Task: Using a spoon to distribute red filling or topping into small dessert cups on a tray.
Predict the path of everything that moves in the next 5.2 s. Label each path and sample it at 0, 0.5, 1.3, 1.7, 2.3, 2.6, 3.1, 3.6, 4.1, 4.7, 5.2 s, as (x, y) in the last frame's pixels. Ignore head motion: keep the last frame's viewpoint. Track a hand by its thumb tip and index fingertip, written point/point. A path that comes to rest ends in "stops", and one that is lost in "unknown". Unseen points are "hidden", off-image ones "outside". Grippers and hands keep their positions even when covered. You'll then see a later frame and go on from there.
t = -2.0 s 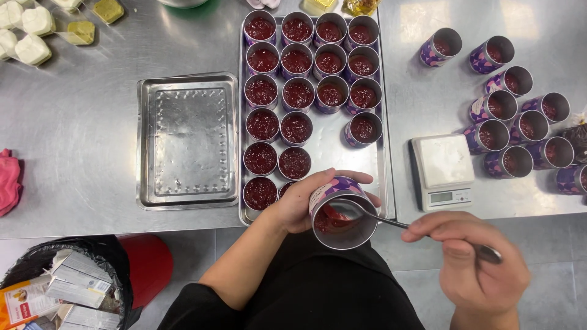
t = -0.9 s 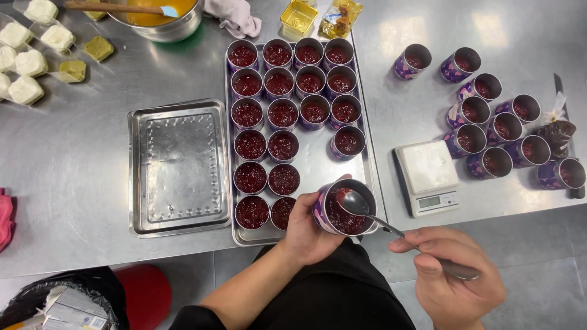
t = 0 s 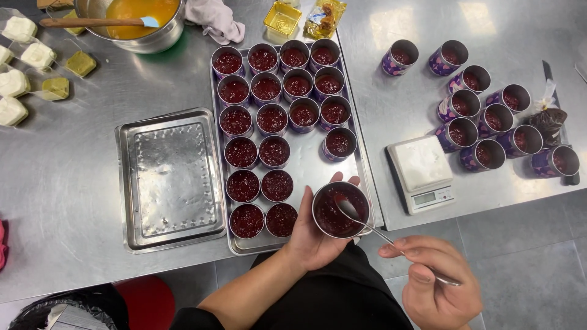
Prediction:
metal spoon: (383, 237) (384, 237) (378, 254) (386, 244) (374, 255) (375, 254) (377, 250) (401, 237) (420, 237) (430, 159) (431, 164)
purple cup with red filling: (340, 210) (339, 217) (345, 226) (352, 229) (340, 235) (337, 236) (333, 241) (348, 246) (403, 243) (361, 227) (325, 184)
left hand: (307, 186)/(345, 176) (313, 191)/(346, 179) (320, 193)/(359, 188) (326, 196)/(365, 196) (318, 193)/(357, 190) (317, 192)/(356, 192) (321, 199)/(357, 199) (333, 195)/(365, 200) (360, 192)/(392, 201) (323, 217)/(350, 205) (296, 208)/(316, 199)
right hand: (415, 264)/(409, 249) (440, 251)/(420, 236) (409, 276)/(413, 267) (408, 272)/(418, 264) (413, 278)/(412, 271) (412, 277)/(412, 274) (417, 263)/(410, 258) (442, 238)/(435, 238) (459, 231)/(452, 234) (477, 141)/(472, 145) (473, 153)/(465, 150)

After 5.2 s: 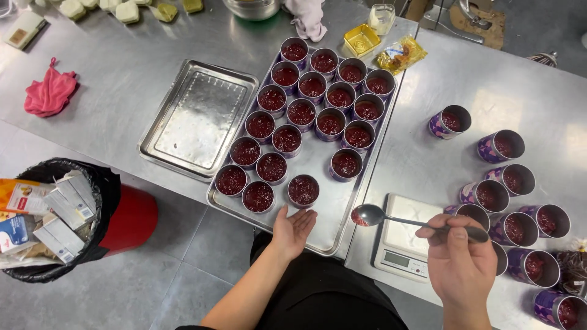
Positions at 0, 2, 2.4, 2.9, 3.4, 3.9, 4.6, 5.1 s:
metal spoon: (413, 223) (357, 246) (373, 260) (393, 304) outside (374, 310) (344, 251) (275, 231)
purple cup with red filling: (352, 72) hidden hidden (354, 277) (362, 299) (341, 300) (275, 279) (175, 247)
right hand: (458, 233)/(450, 225) (367, 247)/(362, 242) (409, 272)/(401, 264) outside/(424, 322) outside outside/(408, 320) (377, 249)/(366, 248) unknown

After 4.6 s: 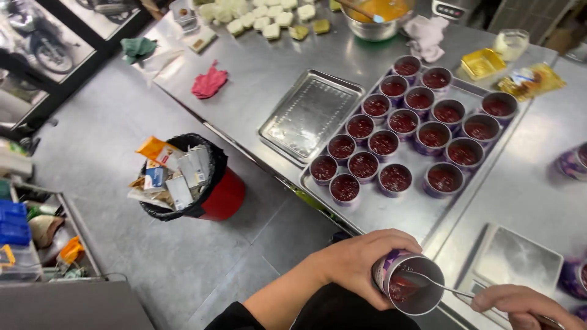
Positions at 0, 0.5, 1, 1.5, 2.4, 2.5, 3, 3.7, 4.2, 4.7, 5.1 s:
metal spoon: (463, 294) (394, 244) (331, 198) (269, 190) (264, 196) (260, 194) (277, 196) (284, 196) (288, 204) (265, 196) (270, 203)
purple cup with red filling: (409, 281) (319, 224) (278, 185) (261, 173) (257, 174) (260, 175) (260, 173) (263, 175) (261, 174) (247, 177) (244, 179)
left hand: (389, 305)/(411, 252) (322, 252)/(313, 200) (293, 206)/(260, 161) (282, 188)/(239, 150) (280, 190)/(235, 154) (281, 189)/(238, 156) (278, 182)/(239, 157) (283, 188)/(242, 157) (282, 188)/(240, 158) (273, 191)/(224, 159) (271, 188)/(219, 163)

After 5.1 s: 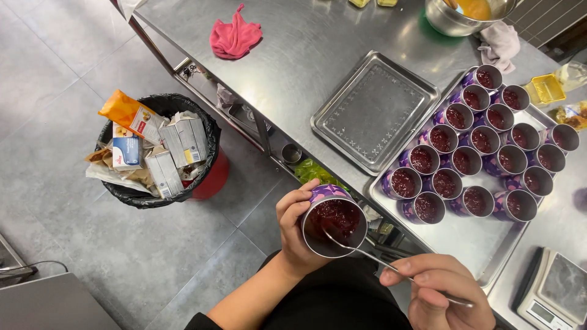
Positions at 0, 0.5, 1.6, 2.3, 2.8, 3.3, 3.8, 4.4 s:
metal spoon: (385, 265) (394, 274) (394, 257) (394, 260) (373, 277) (418, 261) (412, 274) (418, 271)
purple cup with red filling: (333, 223) (337, 223) (354, 245) (352, 231) (353, 233) (359, 241) (361, 241) (364, 235)
left hand: (358, 232)/(306, 203) (355, 226)/(313, 210) (363, 274)/(348, 211) (375, 258)/(332, 203) (375, 256)/(330, 207) (374, 273)/(345, 211) (377, 274)/(347, 210) (374, 253)/(360, 220)
right hand: (434, 292)/(422, 277) (446, 303)/(433, 281) (433, 276)/(427, 269) (422, 291)/(422, 284) (408, 325)/(417, 310) (469, 293)/(463, 282) (460, 294)/(451, 284) (428, 290)/(430, 280)

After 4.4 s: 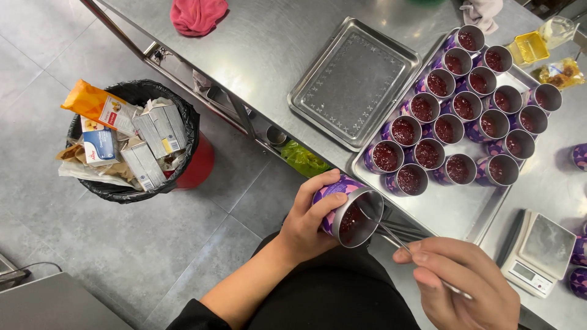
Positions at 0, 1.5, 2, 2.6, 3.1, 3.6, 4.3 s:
metal spoon: (404, 248) (420, 234) (410, 252) (430, 261) (465, 262) (488, 277) outside
purple cup with red filling: (349, 213) (349, 226) (354, 222) (384, 236) (413, 228) (447, 244) (550, 289)
left hand: (361, 230)/(343, 198) (347, 266)/(355, 191) (351, 263)/(359, 189) (374, 275)/(389, 203) (414, 264)/(420, 195) (451, 279)/(447, 212) (548, 312)/(548, 262)
right hand: (414, 267)/(416, 256) (465, 247)/(460, 241) (448, 267)/(449, 264) (459, 292)/(468, 289) (497, 292)/(496, 282) (526, 323)/(532, 316) outside

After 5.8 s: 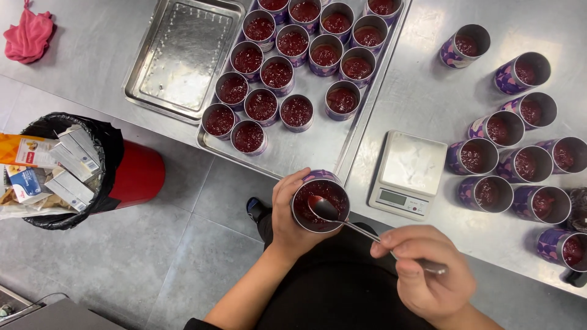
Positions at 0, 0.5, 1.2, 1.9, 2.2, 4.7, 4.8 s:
metal spoon: (367, 234) (393, 208) (424, 222) (418, 224) (414, 212) (398, 162) (375, 160)
purple cup with red filling: (320, 202) (300, 166) (275, 132) (274, 124) (280, 112) hidden hidden
left hand: (345, 217)/(300, 182) (317, 179)/(286, 152) (303, 143)/(270, 103) (276, 147)/(265, 100) (294, 130)/(281, 76) unknown
right hand: (395, 260)/(392, 245) (437, 225)/(429, 218) (471, 246)/(459, 240) (462, 248)/(453, 239) (459, 240)/(449, 233) (469, 179)/(442, 178) (459, 184)/(432, 182)

